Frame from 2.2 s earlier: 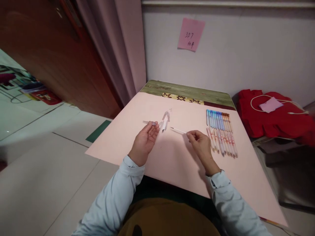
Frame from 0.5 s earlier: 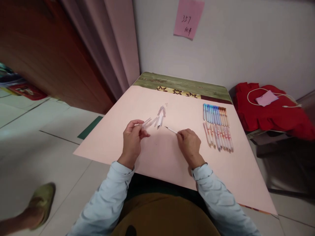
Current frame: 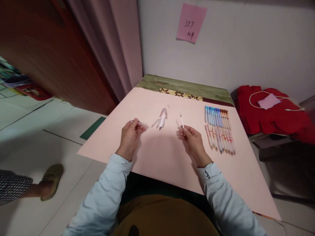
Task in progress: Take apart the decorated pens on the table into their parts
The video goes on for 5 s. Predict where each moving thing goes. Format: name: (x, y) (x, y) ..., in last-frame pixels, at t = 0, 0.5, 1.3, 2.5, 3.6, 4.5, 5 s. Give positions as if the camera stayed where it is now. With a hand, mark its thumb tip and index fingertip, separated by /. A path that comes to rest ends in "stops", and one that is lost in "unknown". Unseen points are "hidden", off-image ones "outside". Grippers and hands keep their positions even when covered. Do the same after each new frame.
translucent pen barrel: (142, 124) (146, 128) (153, 135) (160, 141) (162, 141) (148, 128) (147, 128)
white ink refill: (183, 125) (179, 126) (192, 124) (192, 130) (182, 131) (160, 141) (159, 141)
translucent pen grip section: (155, 123) (156, 122) (170, 132) (177, 142) (177, 142) (167, 150) (167, 149)
left hand: (139, 119)/(138, 122) (155, 127)/(154, 125) (166, 137)/(164, 135) (175, 147)/(171, 143) (177, 142)/(177, 145) (151, 126)/(152, 122) (152, 125)/(152, 123)
right hand: (184, 128)/(183, 127) (181, 131)/(181, 131) (203, 122)/(197, 122) (199, 124)/(196, 128) (190, 130)/(183, 133) (165, 150)/(166, 153) (165, 150)/(166, 153)

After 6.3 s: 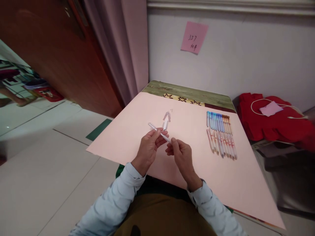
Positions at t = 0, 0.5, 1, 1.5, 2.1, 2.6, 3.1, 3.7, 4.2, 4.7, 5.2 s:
translucent pen barrel: (155, 128) (154, 129) (153, 127) (160, 127) (185, 128) (207, 129) (206, 131) (200, 130) stops
translucent pen grip section: (168, 140) (167, 141) (166, 140) (171, 142) (191, 139) (211, 139) (209, 140) hidden hidden (199, 140) (199, 140)
translucent pen barrel: (166, 116) (166, 116) (166, 116) (166, 116) (166, 116) (166, 116) (166, 116) (165, 114) (153, 114) (146, 117) (146, 118)
left hand: (161, 130)/(162, 129) (160, 130)/(161, 129) (160, 129)/(161, 128) (166, 131)/(168, 130) (193, 129)/(192, 134) (214, 131)/(208, 129) (210, 134)/(206, 132) (165, 116)/(162, 114) (156, 115)/(155, 115) (147, 118)/(148, 117) (148, 120)/(148, 118)
right hand: (172, 140)/(168, 146) (170, 141)/(167, 144) (168, 143)/(169, 144) (176, 140)/(169, 149) (192, 141)/(188, 147) (241, 145)/(236, 151) (237, 146)/(233, 151) (193, 130)/(195, 130) (200, 130)/(202, 131) (167, 118)/(168, 119) (166, 120)/(168, 116)

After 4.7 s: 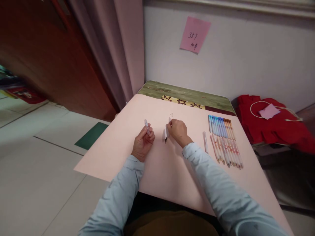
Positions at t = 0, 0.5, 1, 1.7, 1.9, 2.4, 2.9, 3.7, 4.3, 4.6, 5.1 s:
translucent pen barrel: (147, 126) (147, 127) (145, 129) (151, 128) (152, 129) (148, 127) (147, 126) (154, 130) (170, 134) (171, 135) (173, 136)
white ink refill: (167, 132) (167, 134) (168, 129) (162, 140) (162, 139) (154, 128) (154, 128) (169, 136) (189, 146) hidden hidden
translucent pen grip section: hidden hidden hidden hidden hidden (167, 132) (167, 132) (189, 146) (202, 152) (206, 154) (199, 152)
left hand: (148, 128)/(149, 126) (149, 130)/(149, 128) (147, 129)/(147, 129) (151, 129)/(153, 130) (153, 130)/(155, 130) (148, 126)/(149, 126) (148, 126)/(149, 125) (161, 131)/(161, 132) (182, 138)/(180, 139) (185, 139)/(182, 142) (188, 141)/(185, 142)
right hand: (170, 125)/(170, 126) (167, 127)/(169, 122) (172, 120)/(171, 124) (158, 137)/(161, 140) (157, 135)/(162, 138) (178, 129)/(179, 133) (166, 133)/(169, 140) (192, 150)/(191, 146) (201, 154)/(199, 150) (203, 155)/(203, 150) (204, 154)/(200, 152)

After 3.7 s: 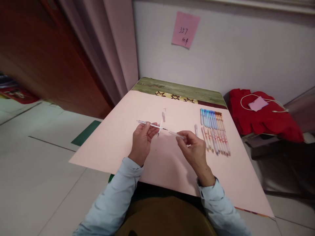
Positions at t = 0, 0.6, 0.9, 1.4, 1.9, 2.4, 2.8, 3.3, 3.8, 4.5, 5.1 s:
translucent pen barrel: (144, 123) (158, 125) (158, 126) (160, 126) (160, 126) (163, 126) (165, 127) (174, 129) (196, 130) (197, 133) (197, 133)
white ink refill: (157, 127) (173, 133) hidden hidden hidden hidden hidden hidden hidden hidden hidden
translucent pen grip section: (176, 135) (186, 139) (188, 140) (182, 138) (183, 140) (181, 140) (181, 140) (180, 145) (199, 142) (198, 143) (197, 144)
translucent pen barrel: (156, 129) (156, 129) (156, 129) (156, 129) (156, 129) (156, 129) (156, 129) (156, 129) (156, 129) (159, 124) (146, 117)
left hand: (150, 122)/(151, 123) (167, 127)/(167, 129) (169, 127)/(168, 131) (171, 129)/(170, 131) (171, 129)/(168, 131) (173, 130)/(171, 131) (176, 130)/(174, 131) (181, 132)/(178, 135) (200, 133)/(198, 131) (164, 126)/(164, 127) (150, 113)/(149, 115)
right hand: (179, 139)/(178, 136) (185, 141)/(184, 138) (186, 141)/(187, 137) (187, 140)/(185, 140) (182, 143)/(185, 141) (185, 140)/(181, 148) (184, 140)/(182, 147) (196, 136)/(195, 142) (205, 141)/(209, 145) (189, 138)/(192, 143) (163, 118)/(165, 121)

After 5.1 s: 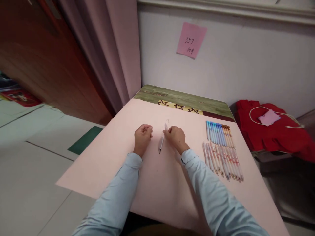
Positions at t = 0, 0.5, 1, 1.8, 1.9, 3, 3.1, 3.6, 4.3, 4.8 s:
translucent pen barrel: (148, 130) (152, 127) (152, 126) (150, 125) (150, 125) (148, 124) (148, 123) (143, 121) (145, 120) (146, 120)
white ink refill: (162, 143) (162, 143) (163, 146) (171, 153) (171, 150) (155, 128) (157, 126) (153, 124) stops
translucent pen grip section: (166, 127) (161, 134) (159, 145) (159, 145) (159, 145) (159, 145) (159, 145) (161, 139) (169, 133) (167, 134)
left hand: (153, 127)/(152, 129) (154, 126)/(154, 130) (153, 126)/(154, 125) (149, 123)/(151, 126) (149, 123)/(151, 126) (151, 124)/(152, 125) (149, 123)/(150, 123) (145, 120)/(146, 121) (147, 120)/(148, 121) (149, 121)/(150, 121)
right hand: (167, 131)/(169, 134) (163, 133)/(164, 135) (169, 139)/(168, 140) (171, 153)/(175, 157) (172, 154)/(174, 158) (158, 127)/(162, 125) (161, 126)/(164, 127) (160, 143)/(163, 146) (169, 134)/(169, 132) (167, 134)/(167, 132)

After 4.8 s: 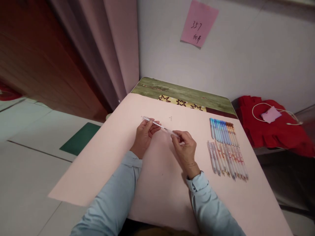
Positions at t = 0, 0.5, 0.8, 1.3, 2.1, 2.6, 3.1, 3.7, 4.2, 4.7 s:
translucent pen barrel: (149, 119) (156, 123) (156, 123) (155, 122) (157, 123) (158, 124) (157, 126) (156, 126) (179, 140) (216, 151)
translucent pen grip section: (174, 134) (173, 135) (170, 134) (168, 133) (167, 134) (167, 135) (169, 137) (166, 136) (181, 154) (215, 163)
left hand: (153, 120)/(153, 121) (160, 125)/(160, 125) (160, 126)/(161, 125) (159, 124)/(159, 125) (161, 126)/(161, 126) (161, 127)/(162, 127) (162, 127)/(161, 129) (163, 129)/(162, 127) (168, 133)/(164, 129) (205, 154)/(204, 153)
right hand: (174, 136)/(174, 133) (173, 135)/(174, 136) (173, 135)/(172, 140) (171, 136)/(171, 136) (170, 136)/(170, 139) (169, 137)/(169, 139) (168, 138)/(171, 137) (168, 137)/(167, 142) (182, 154)/(183, 156) (262, 169)/(258, 172)

